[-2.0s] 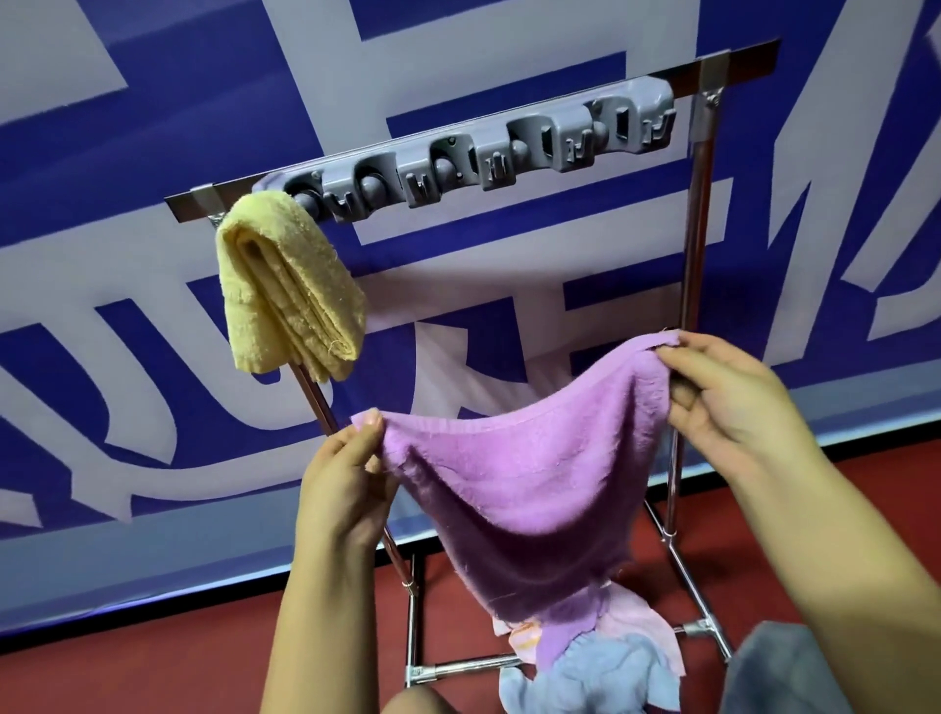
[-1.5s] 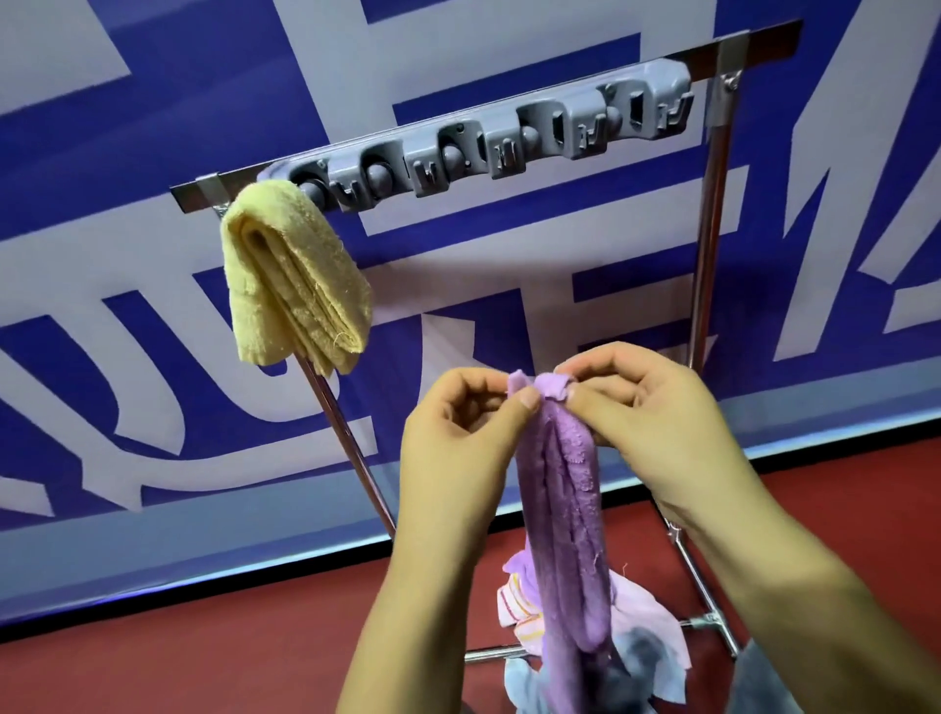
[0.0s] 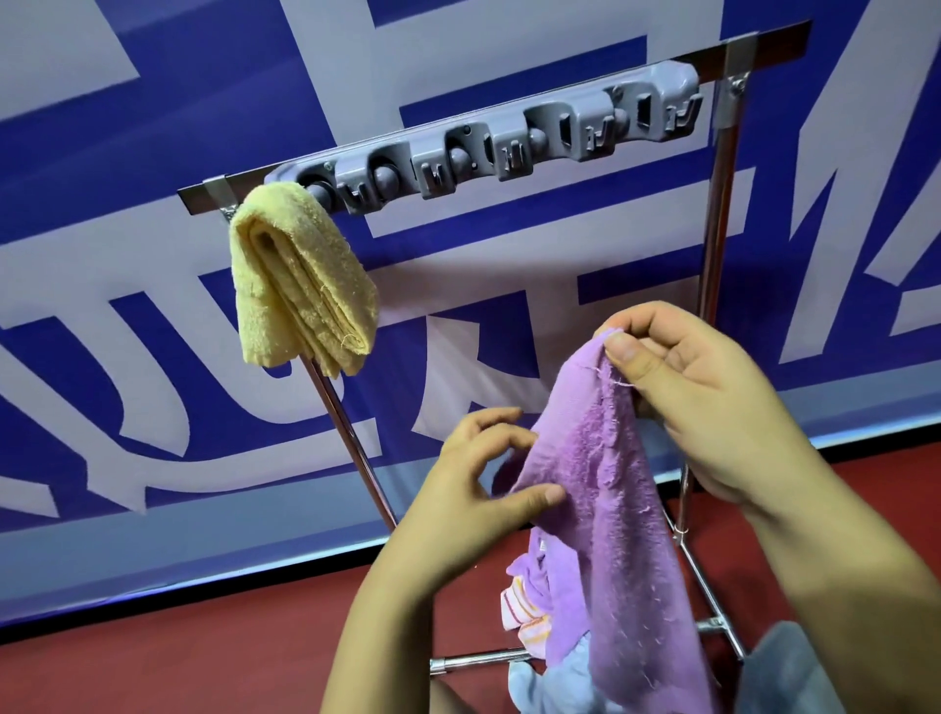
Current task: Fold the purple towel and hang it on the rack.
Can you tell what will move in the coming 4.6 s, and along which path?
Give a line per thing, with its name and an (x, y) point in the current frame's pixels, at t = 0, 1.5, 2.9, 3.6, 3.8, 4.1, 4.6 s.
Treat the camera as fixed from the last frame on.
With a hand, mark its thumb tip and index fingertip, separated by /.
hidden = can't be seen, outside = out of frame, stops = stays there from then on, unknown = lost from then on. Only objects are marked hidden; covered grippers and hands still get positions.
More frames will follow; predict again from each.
purple terry towel: (617, 523) (594, 531) (592, 552) (576, 490) (560, 505) (568, 522) (587, 536)
left hand: (561, 492)/(552, 457) (469, 411)/(454, 416) (546, 403)/(573, 380) (512, 361)/(507, 342) (523, 358)/(504, 349) (537, 372)/(526, 323) (573, 376)/(581, 339)
right hand: (604, 339)/(590, 347) (640, 352)/(636, 365) (556, 399)/(556, 379) (589, 326)/(585, 297) (586, 339)/(579, 314) (563, 362)/(557, 336) (578, 355)/(572, 344)

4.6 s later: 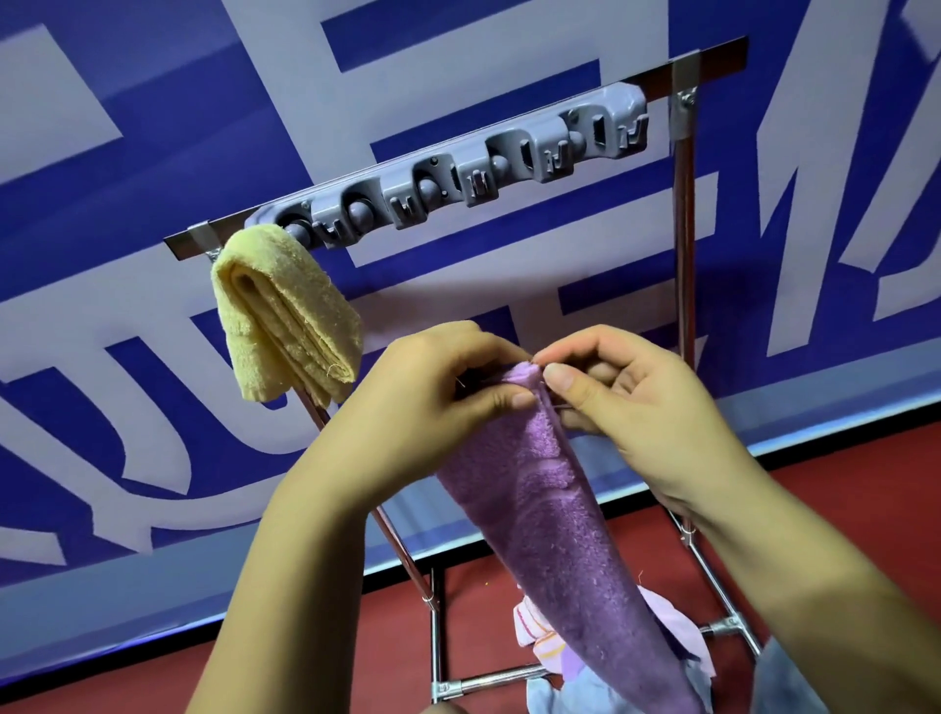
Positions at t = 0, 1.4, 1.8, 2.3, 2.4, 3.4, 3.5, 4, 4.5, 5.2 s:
purple terry towel: (559, 545) (515, 451) (519, 458) (506, 454) (504, 453) (496, 449) (498, 455) (497, 463) (472, 481) (560, 547)
left hand: (537, 392)/(542, 356) (428, 301)/(429, 284) (417, 284)/(419, 266) (429, 268)/(429, 252) (430, 265)/(428, 250) (386, 248)/(398, 235) (390, 248)/(404, 235) (383, 262)/(388, 258) (412, 267)/(413, 265) (484, 429)/(509, 455)
right hand: (540, 371)/(531, 363) (572, 440)/(579, 442) (581, 451)/(589, 447) (557, 473)/(541, 460) (548, 478)/(532, 455) (543, 471)/(562, 473) (541, 472)/(561, 475) (569, 484)/(552, 484) (551, 536)/(509, 560) (580, 439)/(550, 424)

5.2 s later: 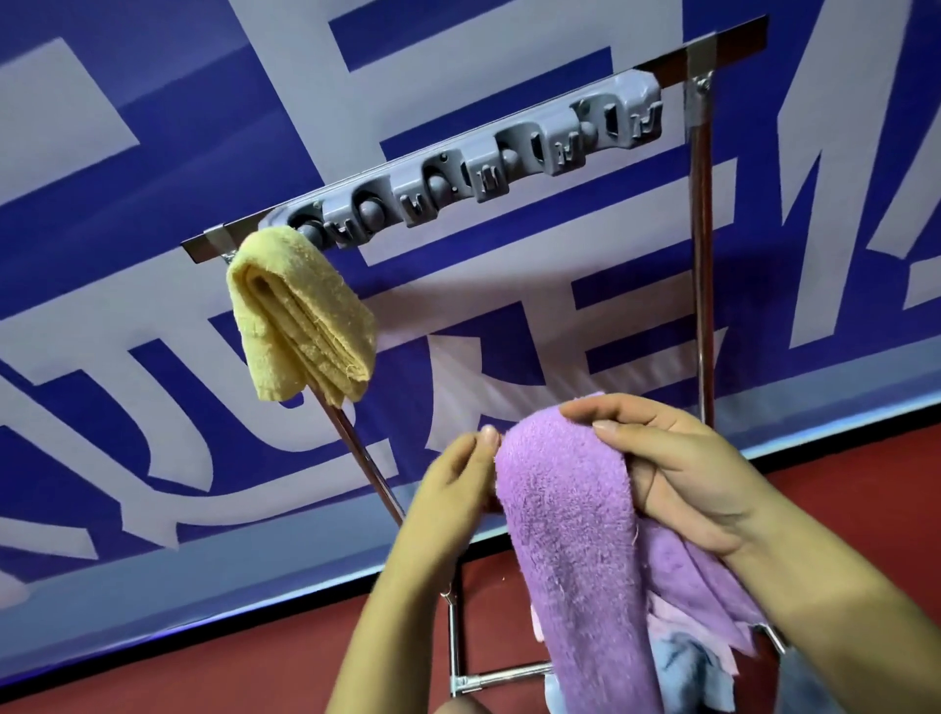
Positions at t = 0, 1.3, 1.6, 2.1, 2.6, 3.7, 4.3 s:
purple terry towel: (576, 545) (579, 476) (596, 523) (554, 545) (578, 520) (557, 520) (556, 521)
left hand: (498, 426)/(523, 452) (528, 436)/(514, 373) (571, 466)/(480, 339) (532, 438)/(490, 358) (547, 443)/(466, 338) (503, 429)/(466, 338) (510, 435)/(452, 333)
right hand: (596, 435)/(565, 421) (580, 383)/(554, 359) (596, 368)/(568, 350) (559, 419)/(529, 386) (598, 386)/(541, 328) (596, 339)/(558, 346) (537, 389)/(509, 362)

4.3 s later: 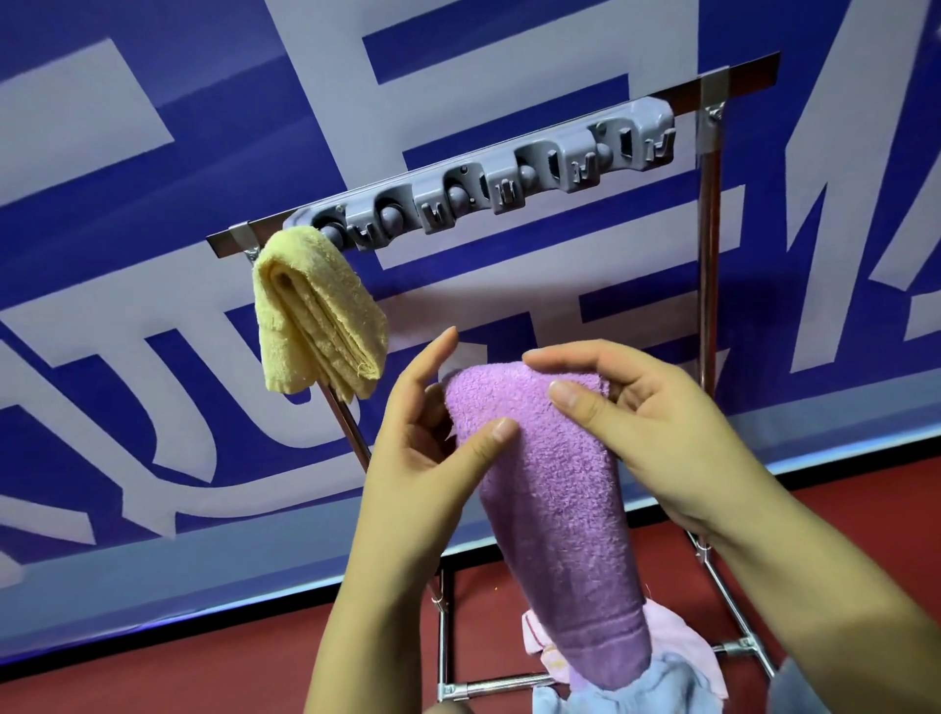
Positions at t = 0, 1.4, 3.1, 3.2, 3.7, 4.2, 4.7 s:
purple terry towel: (559, 515) (593, 492) (368, 309) (370, 310) (390, 275) (391, 284) (365, 279)
left hand: (518, 433)/(469, 334) (521, 370)/(493, 302) (251, 226)/(313, 249) (257, 234)/(329, 260) (273, 176)/(337, 202) (384, 237)/(331, 167) (359, 237)/(328, 181)
right hand: (546, 390)/(522, 363) (603, 341)/(592, 263) (256, 158)/(255, 167) (256, 175)/(254, 186) (302, 120)/(275, 101) (384, 105)/(374, 94) (470, 147)/(467, 150)

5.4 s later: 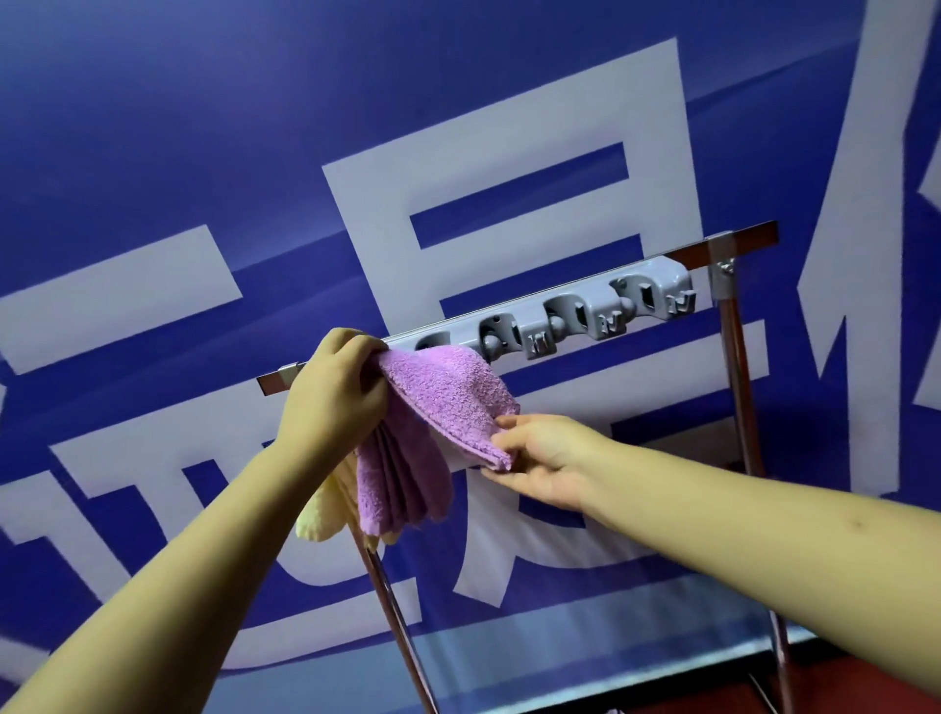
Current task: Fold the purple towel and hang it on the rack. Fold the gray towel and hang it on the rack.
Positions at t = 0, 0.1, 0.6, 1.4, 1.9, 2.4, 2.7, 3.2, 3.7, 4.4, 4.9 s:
purple terry towel: (426, 427) (421, 434) (423, 440) (415, 483) stops
blue-gray towel: outside outside outside outside outside outside outside outside outside (525, 705) (604, 629)
left hand: (372, 368)/(381, 345) (379, 368)/(390, 343) (405, 375)/(417, 358) outside outside outside outside outside (539, 584)/(540, 596) (314, 484)/(338, 508) (302, 520)/(325, 509)
right hand: (491, 454)/(492, 423) (484, 472)/(476, 442) (480, 480)/(467, 447) outside outside outside outside outside (568, 616)/(592, 604) (719, 573)/(724, 583) (767, 407)/(719, 419)

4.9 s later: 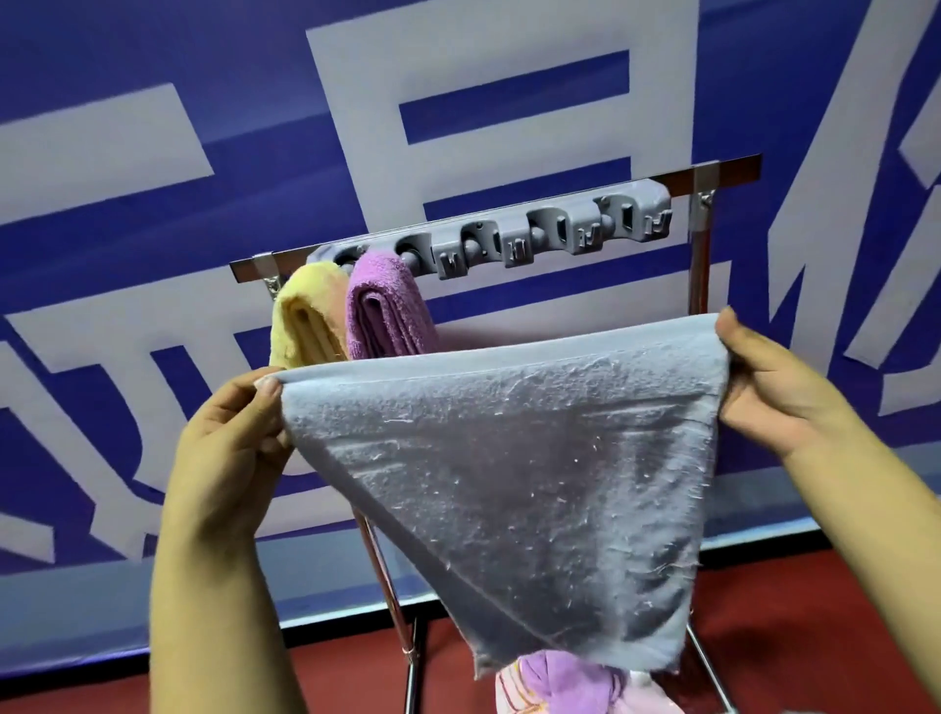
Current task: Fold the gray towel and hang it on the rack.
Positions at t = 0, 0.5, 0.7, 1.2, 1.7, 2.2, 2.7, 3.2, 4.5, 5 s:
blue-gray towel: (544, 486) (543, 516) (541, 541) (557, 566) (559, 562) (570, 553) (596, 523) (545, 487) (549, 522) (547, 530)
left hand: (280, 379)/(302, 371) (351, 405)/(361, 398) (416, 395)/(418, 395) (520, 397)/(508, 396) (513, 396)/(531, 389) (524, 411)/(525, 385) (535, 508)/(515, 493) (416, 395)/(409, 382) (451, 416)/(445, 431) (511, 427)/(492, 422)
right hand: (713, 311)/(671, 325) (692, 367)/(640, 354) (602, 371)/(594, 364) (531, 402)/(533, 403) (530, 401)/(526, 394) (550, 398)/(541, 397) (611, 340)/(602, 353) (660, 318)/(635, 321) (601, 371)/(598, 386) (533, 397)/(532, 400)

